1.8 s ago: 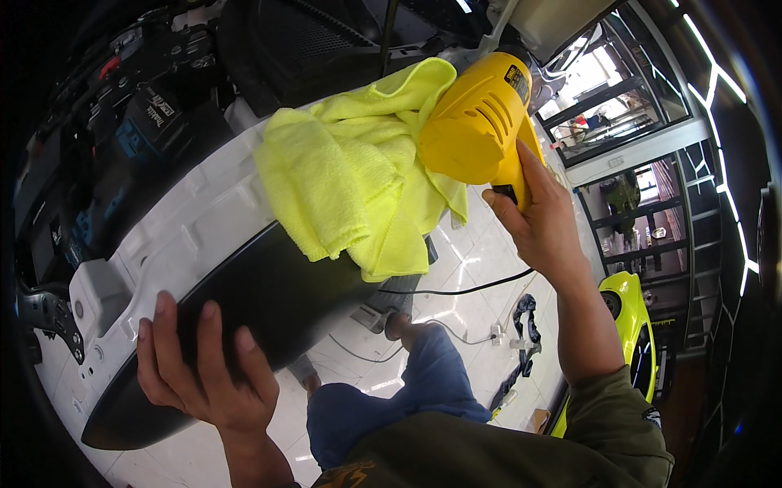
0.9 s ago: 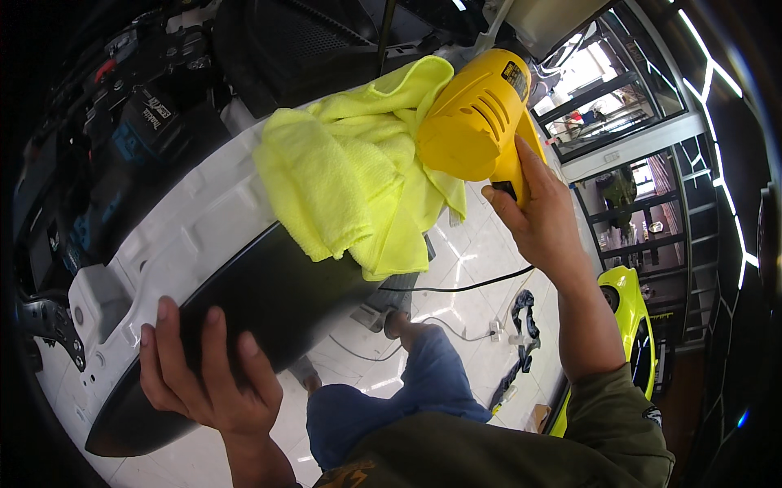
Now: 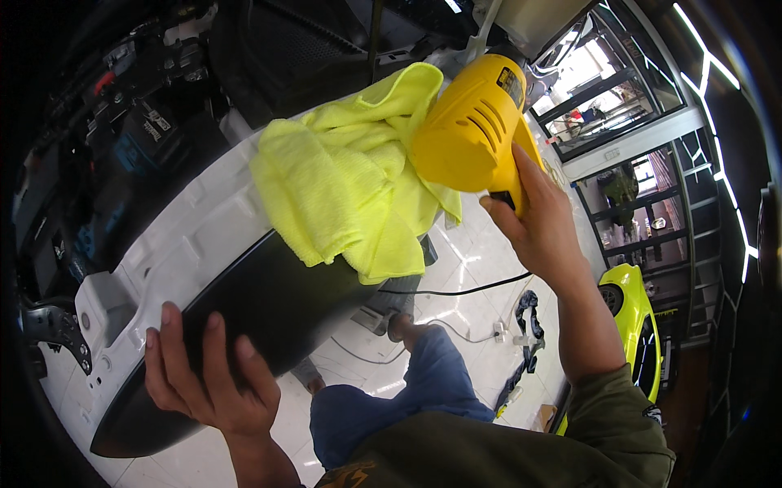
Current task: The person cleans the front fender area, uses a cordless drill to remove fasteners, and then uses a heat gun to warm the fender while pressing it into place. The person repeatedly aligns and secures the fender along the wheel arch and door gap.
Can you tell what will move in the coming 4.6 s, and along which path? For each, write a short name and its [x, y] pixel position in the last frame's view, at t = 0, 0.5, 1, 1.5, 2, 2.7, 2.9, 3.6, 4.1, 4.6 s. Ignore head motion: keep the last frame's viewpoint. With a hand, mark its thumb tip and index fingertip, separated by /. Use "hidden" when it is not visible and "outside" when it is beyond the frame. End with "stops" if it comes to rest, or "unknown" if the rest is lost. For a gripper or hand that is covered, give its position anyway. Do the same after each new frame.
yellow heat gun: [474, 126] [646, 248] [632, 208] [631, 176] [621, 182] [613, 175] [611, 180] [594, 203] [590, 216] [586, 222]
left hand: [230, 345]/[205, 316] [520, 179]/[484, 131] [521, 58]/[503, 47] [514, 54]/[502, 41] [485, 40]/[478, 35] [486, 47]/[471, 42] [531, 75]/[520, 72] [450, 40]/[436, 42] [446, 40]/[431, 41] [426, 19]/[410, 32]
right hand: [487, 204]/[510, 147] [630, 291]/[629, 274] [632, 232]/[628, 224] [635, 195]/[629, 190] [626, 201]/[621, 195] [619, 194]/[613, 188] [614, 196]/[610, 192] [597, 216]/[592, 214] [592, 228]/[587, 225] [589, 233]/[583, 231]

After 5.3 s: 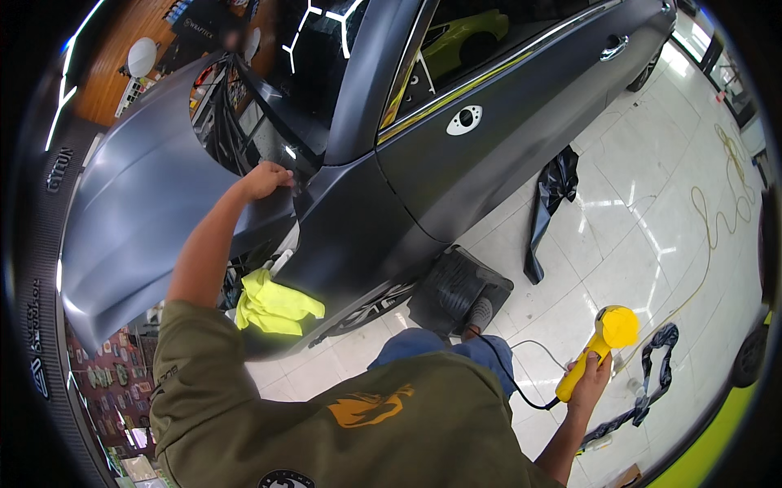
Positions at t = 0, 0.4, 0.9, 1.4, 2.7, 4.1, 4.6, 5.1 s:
yellow heat gun: [611, 332] [605, 323] [588, 324] [527, 367] [440, 456] [153, 371] [139, 344] [147, 341]
left hand: [291, 171]/[289, 184] [299, 188]/[301, 188] [295, 180]/[299, 173] [308, 175]/[308, 170] [366, 365]/[366, 358] [245, 380]/[248, 377] [194, 349]/[197, 345] [166, 339]/[163, 333]
right hand: [592, 353]/[597, 342] [585, 347]/[589, 337] [572, 353]/[578, 338] [502, 387]/[514, 375] [415, 455]/[443, 452] [179, 387]/[162, 384] [164, 365]/[149, 360] [171, 361]/[156, 357]

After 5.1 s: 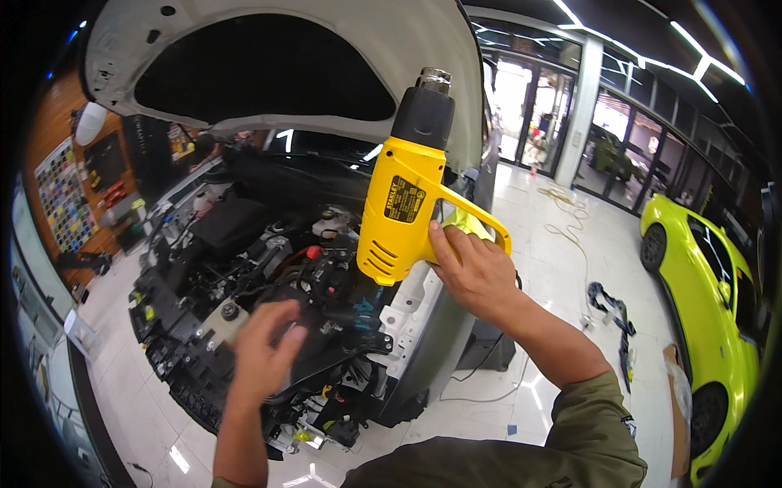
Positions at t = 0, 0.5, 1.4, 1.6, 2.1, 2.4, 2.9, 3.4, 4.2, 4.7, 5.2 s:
yellow heat gun: [404, 198] [435, 197] [383, 240] [387, 213] [367, 208] [336, 222] [335, 227] [340, 212] [333, 236] [387, 235] [434, 230]
neon yellow microfiber cloth: [468, 223] [462, 228] [457, 231] [495, 207] [500, 179] [498, 145] [492, 144] [499, 114] [492, 119] [537, 219] [607, 251]
left hand: [296, 332]/[293, 312] [320, 342]/[317, 320] [396, 271]/[373, 243] [403, 239]/[377, 208] [377, 240]/[356, 203] [345, 254]/[324, 218] [346, 260]/[324, 224] [350, 249]/[327, 211] [342, 273]/[321, 234] [394, 262]/[372, 233] [442, 243]/[421, 238]
right hand: [443, 261]/[437, 225] [456, 264]/[460, 219] [456, 239]/[463, 230] [529, 177]/[517, 171] [483, 109]/[483, 95] [479, 70]/[479, 58] [474, 52]/[479, 51] [477, 46]/[479, 46] [472, 30]/[481, 33] [579, 163]/[579, 157] [612, 207]/[611, 202]

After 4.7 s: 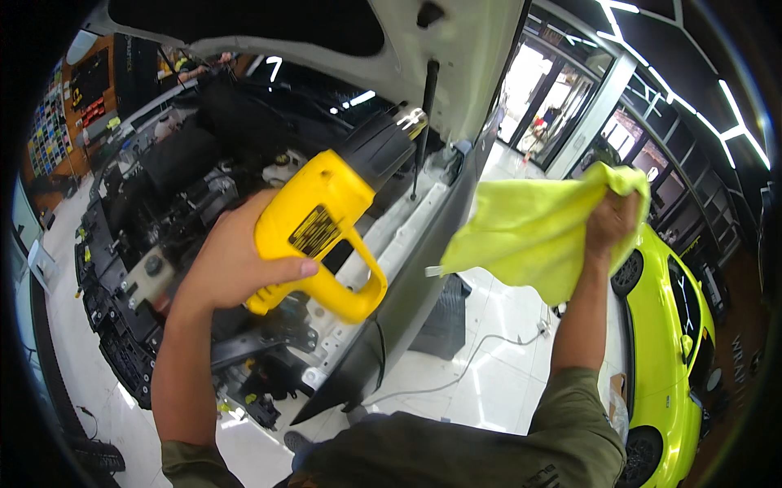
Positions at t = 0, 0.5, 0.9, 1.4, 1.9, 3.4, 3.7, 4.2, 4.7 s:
yellow heat gun: [315, 220] [398, 211] [426, 217] [429, 203] [419, 202] [428, 208] [445, 193] [420, 211] [327, 192]
neon yellow microfiber cloth: [538, 232] [601, 287] [526, 254] [479, 182] [478, 168] [503, 206] [492, 198] [493, 237] [401, 288]
left hand: [314, 267]/[298, 210] [404, 233]/[380, 216] [436, 233]/[407, 225] [439, 219]/[416, 211] [431, 215]/[408, 212] [444, 216]/[422, 216] [458, 201]/[437, 202] [425, 225]/[396, 219] [302, 162]/[313, 178]
right hand: [614, 182]/[617, 175] [624, 241]/[624, 235] [550, 208]/[551, 203] [478, 152]/[481, 148] [482, 125]/[486, 128] [505, 173]/[506, 171] [502, 172]/[503, 171] [509, 212]/[498, 209] [376, 227]/[375, 230]

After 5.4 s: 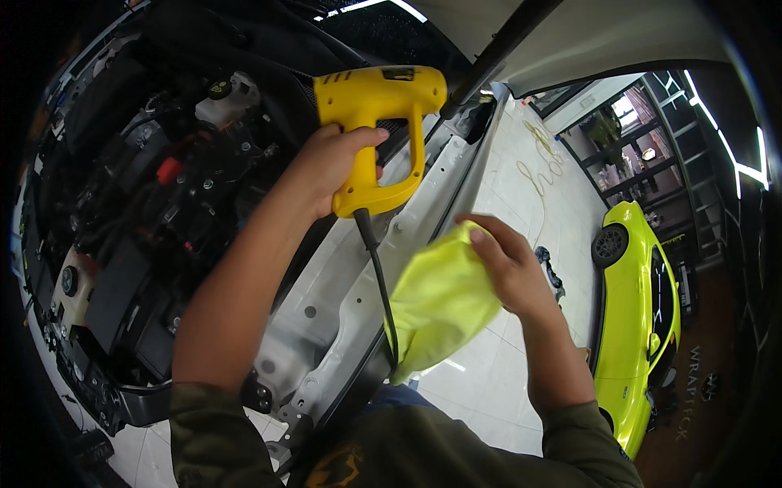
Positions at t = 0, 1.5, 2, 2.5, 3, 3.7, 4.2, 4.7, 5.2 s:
yellow heat gun: [379, 107] [471, 180] [466, 151] [461, 151] [462, 144] [468, 140] [446, 187] [514, 358] outside
neon yellow microfiber cloth: [442, 296] [552, 272] [562, 284] [572, 240] [570, 211] [562, 226] [507, 176] [475, 145] [475, 148]
left hand: [387, 134]/[376, 134] [508, 222]/[477, 213] [502, 188]/[479, 185] [497, 186]/[472, 181] [503, 179]/[477, 171] [509, 173]/[481, 166] [478, 235]/[453, 230] [552, 378]/[515, 379] [534, 484]/outside
right hand: [471, 232]/[459, 227] [594, 227]/[579, 224] [604, 245]/[588, 247] [646, 214]/[635, 201] [620, 180]/[608, 171] [618, 189]/[608, 179] [528, 124]/[516, 121] [489, 89]/[473, 82] [489, 92]/[473, 84]

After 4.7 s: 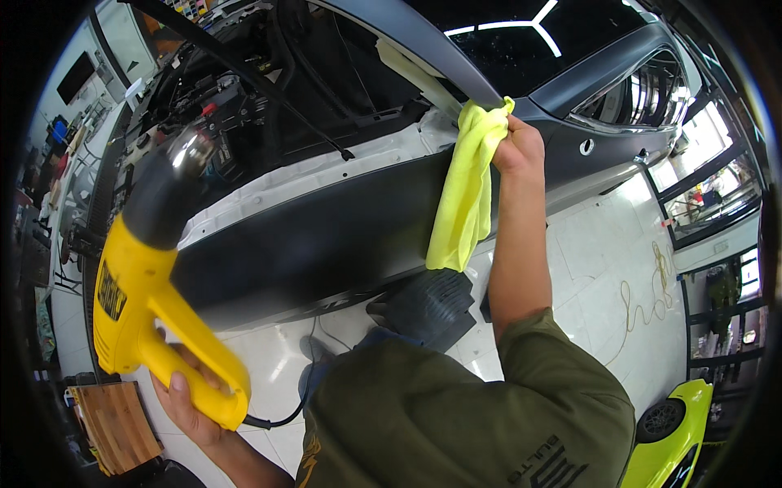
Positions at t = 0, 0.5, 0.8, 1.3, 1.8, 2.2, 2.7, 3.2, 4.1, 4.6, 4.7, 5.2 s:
yellow heat gun: [137, 281] [97, 389] [96, 415] [105, 427] [69, 403] hidden [46, 303] [96, 306] outside [399, 476] [404, 465] [421, 436]
neon yellow microfiber cloth: [468, 183] [460, 184] [467, 184] [464, 184] [403, 197] [30, 205] hidden [80, 414] outside outside outside outside
left hand: [172, 377]/[161, 333] [137, 434]/[133, 407] [134, 451]/[131, 426] [139, 460]/[131, 438] [97, 432]/[92, 414] [65, 402]/[63, 384] [54, 331]/[56, 319] [82, 324]/[90, 313] outside [389, 479]/[393, 474] [390, 465]/[396, 459] [406, 443]/[410, 441]
right hand: [506, 115]/[487, 102] [500, 116]/[482, 102] [507, 118]/[489, 106] [495, 116]/[478, 109] [496, 135]/[460, 85] unknown

